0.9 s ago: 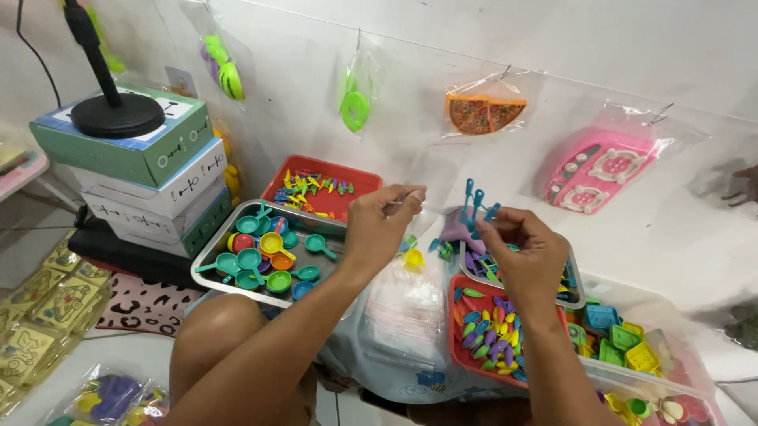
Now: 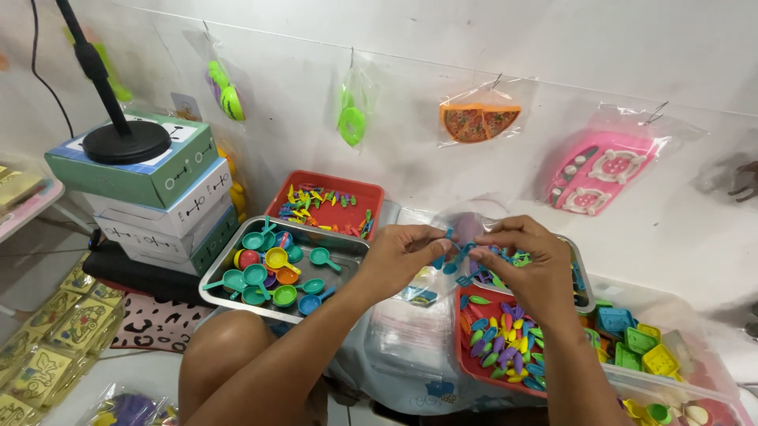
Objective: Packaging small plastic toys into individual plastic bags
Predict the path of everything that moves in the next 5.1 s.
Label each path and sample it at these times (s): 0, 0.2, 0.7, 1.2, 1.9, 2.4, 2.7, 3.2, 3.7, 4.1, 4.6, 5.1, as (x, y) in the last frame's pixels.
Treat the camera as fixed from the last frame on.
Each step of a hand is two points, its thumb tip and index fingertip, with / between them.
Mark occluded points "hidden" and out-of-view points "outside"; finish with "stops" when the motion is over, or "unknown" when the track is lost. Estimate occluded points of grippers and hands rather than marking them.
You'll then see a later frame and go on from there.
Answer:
clear plastic bag: (436, 254) (432, 264) (454, 272) (450, 270) (450, 264) (447, 253) (460, 254) (467, 245) (481, 236) (481, 230) (487, 222) (483, 217)
blue toy utensils: (452, 254) (456, 256) (522, 221) (497, 234) (470, 262) (454, 248) (463, 242) (466, 240) (475, 240) (457, 257) (457, 264) (456, 252)
blue toy stove with yellow burners: (417, 293) (411, 309) (415, 310) (413, 312) (413, 307) (407, 299) (430, 301) (428, 310) (437, 308) (440, 306) (448, 301) (449, 288)
left hand: (450, 244)/(455, 238) (448, 245)/(455, 239) (465, 274)/(469, 264) (461, 269)/(465, 257) (456, 258)/(458, 251) (445, 248)/(448, 243) (455, 289)/(461, 250) (459, 283)/(459, 272) (461, 294)/(465, 283) (461, 295)/(455, 286) (457, 291)/(456, 280) (460, 299)/(467, 264)
right hand: (470, 252)/(475, 238) (475, 249)/(477, 241) (552, 223)/(554, 219) (521, 234)/(528, 229) (509, 244)/(503, 207) (462, 252)/(464, 235) (481, 244)/(485, 236) (483, 245)/(483, 229) (496, 236)/(495, 221) (480, 245)/(480, 240) (474, 259)/(472, 241) (472, 250)/(477, 240)

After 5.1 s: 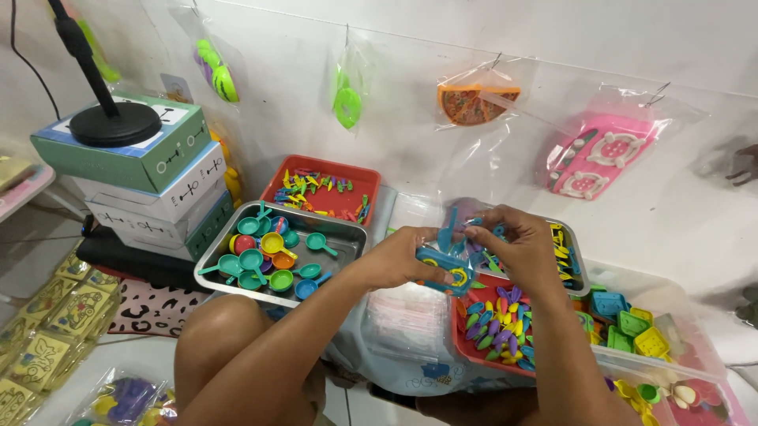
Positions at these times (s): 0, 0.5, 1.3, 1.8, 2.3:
clear plastic bag: (480, 199) (475, 194) (467, 208) (471, 215) (467, 220)
blue toy utensils: (452, 234) (450, 229) (445, 231) (452, 224) (451, 219)
blue toy stove with yellow burners: (445, 271) (439, 266) (438, 269) (441, 256) (444, 260)
left hand: (456, 281)/(463, 247) (453, 274)/(460, 236) (448, 287)/(451, 247) (432, 273)/(440, 244) (434, 275)/(442, 251)

